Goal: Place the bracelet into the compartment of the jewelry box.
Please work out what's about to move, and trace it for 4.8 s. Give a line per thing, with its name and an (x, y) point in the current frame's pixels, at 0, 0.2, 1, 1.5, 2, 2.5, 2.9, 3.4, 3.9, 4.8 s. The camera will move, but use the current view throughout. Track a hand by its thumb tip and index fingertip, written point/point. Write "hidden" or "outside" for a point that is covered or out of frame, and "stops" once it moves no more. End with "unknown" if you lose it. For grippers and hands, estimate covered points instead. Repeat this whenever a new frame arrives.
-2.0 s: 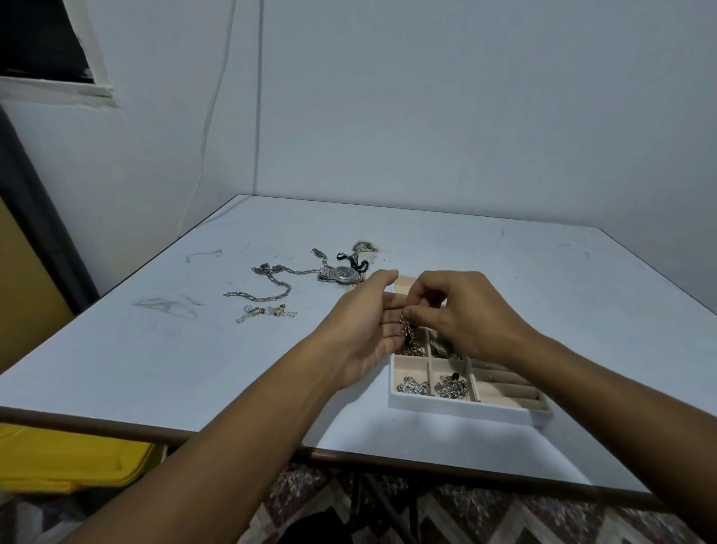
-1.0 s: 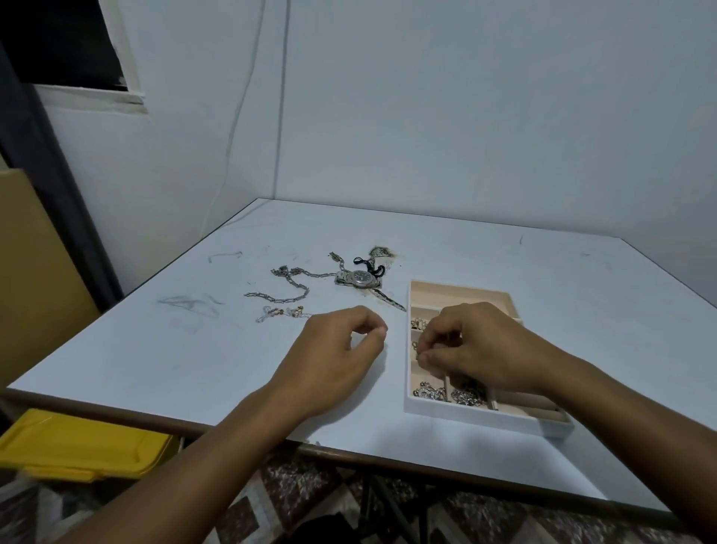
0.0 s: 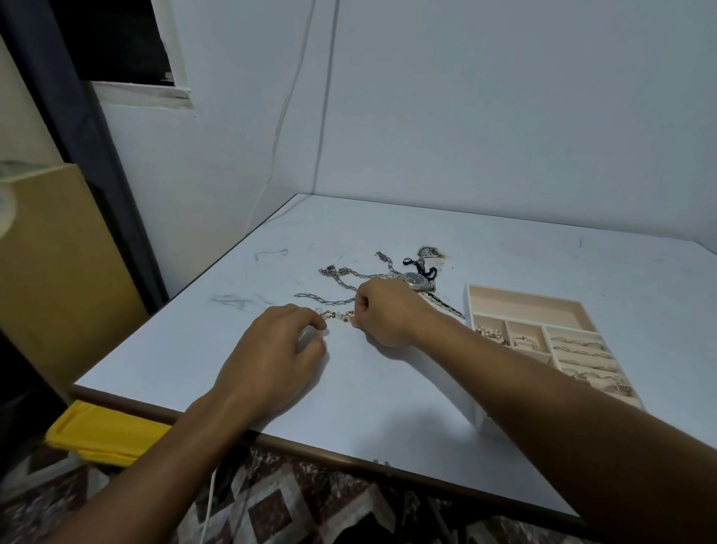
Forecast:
gold and crystal dangling earring: (347, 319) (348, 318) (385, 281) (409, 287) (451, 297) (509, 341) (519, 374) (522, 404) hidden hidden
left hand: (317, 330)/(326, 324) (324, 324)/(331, 319) (340, 265)/(365, 272) (375, 259)/(404, 269) (424, 269)/(459, 289) (477, 301)/(513, 340) (489, 319)/(516, 366) (496, 329)/(508, 366) (410, 328)/(420, 343) (303, 317)/(310, 315)
right hand: (362, 317)/(368, 320) (361, 315)/(364, 319) (389, 263)/(381, 262) (411, 263)/(405, 268) (448, 270)/(440, 272) (504, 312)/(498, 313) (524, 349)/(518, 352) (532, 373)/(527, 376) (437, 348)/(429, 344) (335, 308)/(336, 312)

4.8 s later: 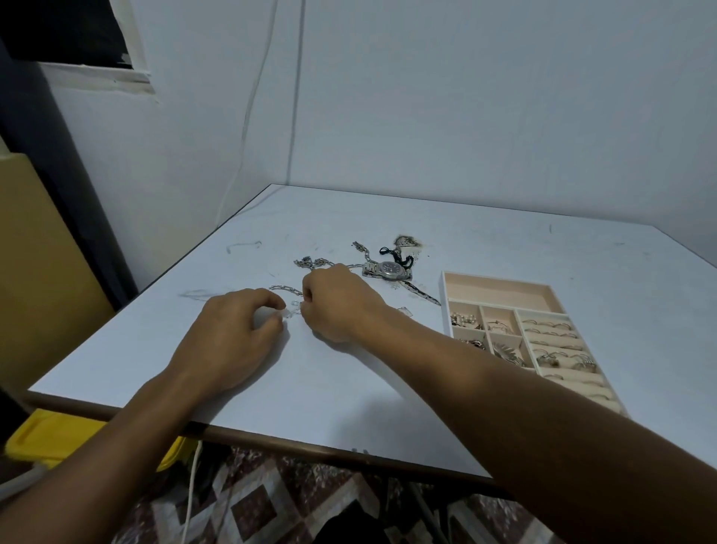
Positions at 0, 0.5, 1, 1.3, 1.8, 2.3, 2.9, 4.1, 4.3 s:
gold and crystal dangling earring: (294, 311) (325, 304) (373, 283) (409, 286) (468, 306) (490, 348) (483, 374) hidden hidden
left hand: (278, 309)/(285, 307) (303, 258)/(319, 265) (345, 257)/(373, 269) (384, 254)/(413, 271) (445, 268)/(472, 289) (472, 298)/(491, 325) (470, 315)/(472, 336) (418, 305)/(422, 304) (419, 305)/(424, 303)
right hand: (311, 300)/(312, 303) (331, 285)/(327, 292) (381, 269)/(376, 273) (417, 267)/(412, 274) (472, 286)/(470, 291) (490, 328)/(502, 339) (493, 365)/(494, 373) (433, 254)/(401, 245) (422, 270)/(389, 252)

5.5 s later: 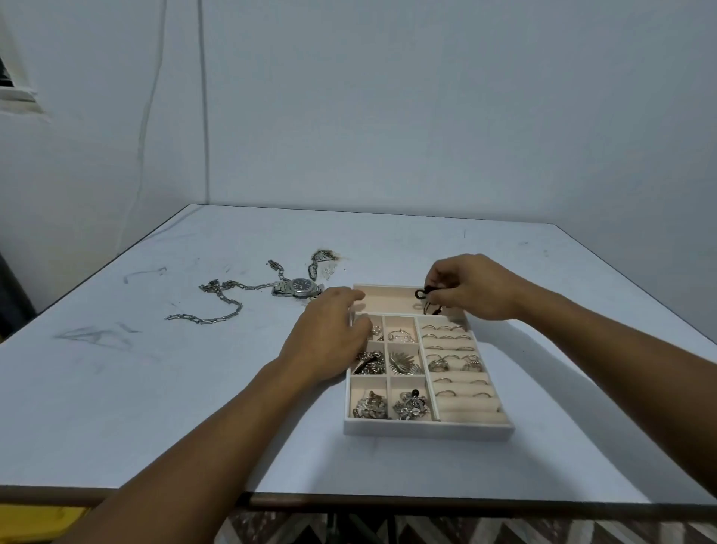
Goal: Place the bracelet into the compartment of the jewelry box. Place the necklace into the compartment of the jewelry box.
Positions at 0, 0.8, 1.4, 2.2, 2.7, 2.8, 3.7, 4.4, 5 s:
black cord bracelet: (428, 298) (440, 309) (449, 308) (444, 304) stops
silver link chain necklace: (218, 292) (218, 292) (218, 292) (218, 292) (218, 292) (215, 299) (198, 285) (165, 257) (194, 262)
left hand: (365, 311)/(362, 285) (357, 316)/(359, 289) (366, 324)/(366, 312) (253, 326)/(262, 327) (168, 322)/(164, 325) (171, 321)/(169, 322) (148, 305)/(154, 296) (90, 250)/(116, 277) (16, 169)/(43, 178)
right hand: (428, 295)/(428, 295) (444, 297)/(430, 302) (453, 295)/(435, 305) (320, 310)/(301, 309) (243, 310)/(231, 310) (241, 310)/(230, 313) (202, 268)/(202, 273) (163, 260)/(176, 262) (206, 286)/(211, 287)

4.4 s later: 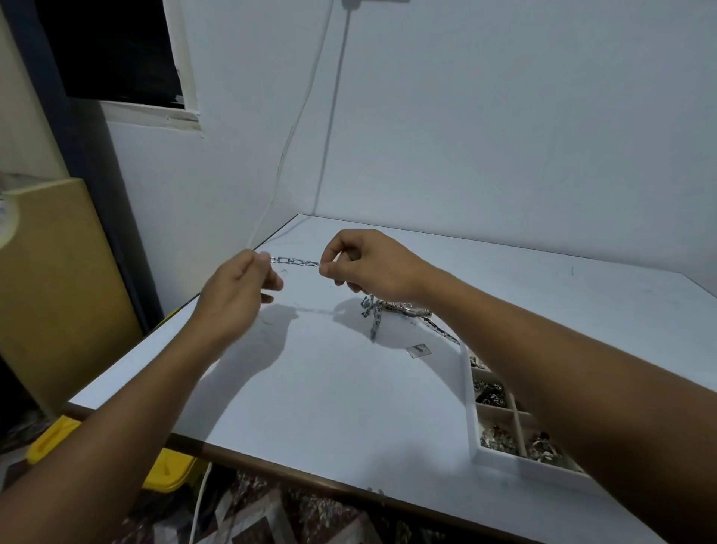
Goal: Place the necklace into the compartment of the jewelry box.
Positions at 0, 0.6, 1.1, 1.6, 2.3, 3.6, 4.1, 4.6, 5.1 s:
silver link chain necklace: (311, 264) (338, 271) (366, 275) (387, 259) (346, 317) (386, 284) (392, 269) (391, 252) (373, 271)
left hand: (262, 251)/(276, 277) (228, 182)/(248, 191) (231, 185)/(251, 197) (264, 212)/(273, 222) (359, 150)/(365, 174) (307, 172)/(328, 197) (391, 250)/(412, 278) (387, 255)/(396, 277) (321, 228)/(352, 231)
right hand: (320, 267)/(327, 270) (356, 295)/(357, 297) (390, 266)/(382, 284) (408, 246)/(418, 241) (353, 273)/(350, 281) (406, 275)/(405, 302) (387, 231)/(395, 240) (388, 241)/(402, 250) (393, 283)/(392, 278)

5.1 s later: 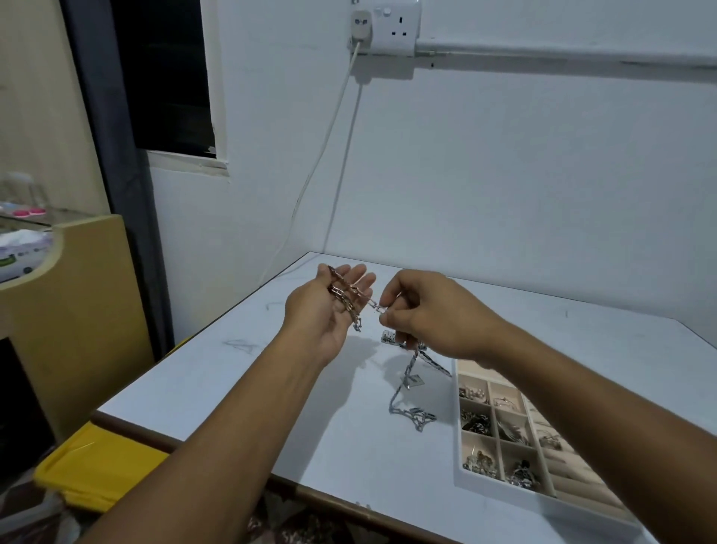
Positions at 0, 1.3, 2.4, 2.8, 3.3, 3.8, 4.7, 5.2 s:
silver link chain necklace: (370, 304) (367, 329) (389, 342) (370, 333) (362, 335) (357, 329) (361, 311) (405, 366)
left hand: (326, 265)/(353, 269) (354, 271)/(375, 287) (389, 291)/(393, 313) (371, 288)/(364, 317) (346, 291)/(362, 308) (334, 300)/(358, 292) (341, 260)/(357, 270) (412, 319)/(422, 330)
right hand: (385, 315)/(385, 310) (391, 300)/(391, 309) (405, 290)/(410, 287) (429, 282)/(438, 299) (415, 302)/(416, 315) (416, 325)/(415, 335) (413, 351)/(411, 358) (403, 324)/(397, 324)

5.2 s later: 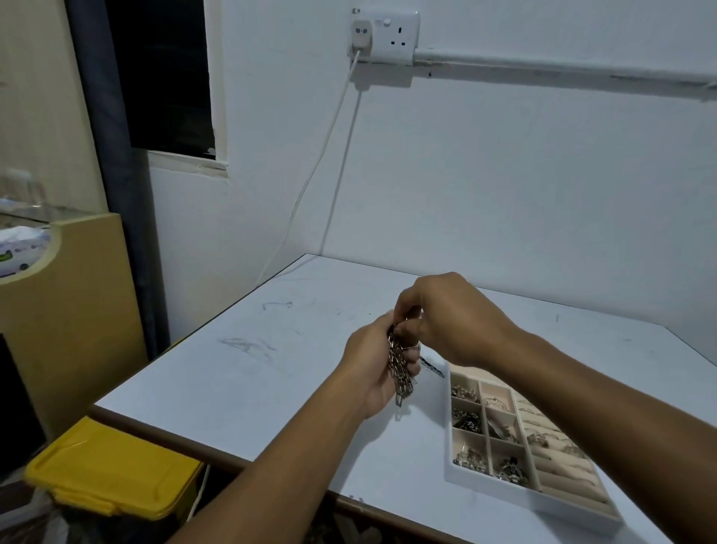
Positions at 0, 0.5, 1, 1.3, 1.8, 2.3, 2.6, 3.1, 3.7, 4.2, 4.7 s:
silver link chain necklace: (399, 365) (392, 357) (388, 352) (401, 346) (460, 341) (484, 342) (489, 343) (491, 369) (485, 373) stops
left hand: (406, 319)/(416, 329) (378, 310)/(379, 317) (374, 308)/(379, 316) (386, 309)/(389, 316) (442, 318)/(458, 315) (486, 352)/(487, 346) (484, 359)/(484, 346) (479, 370)/(485, 366) (476, 367)/(469, 365) (473, 369)/(472, 368) (471, 360)/(470, 357)
right hand: (398, 323)/(392, 323) (410, 359)/(411, 356) (395, 366)/(404, 356) (412, 354)/(422, 349) (484, 346)/(494, 339) (498, 333)/(507, 325) (508, 341)/(513, 331) (508, 373)/(512, 365) (507, 375)/(505, 379) (503, 377)/(489, 376) (509, 369)/(498, 373)

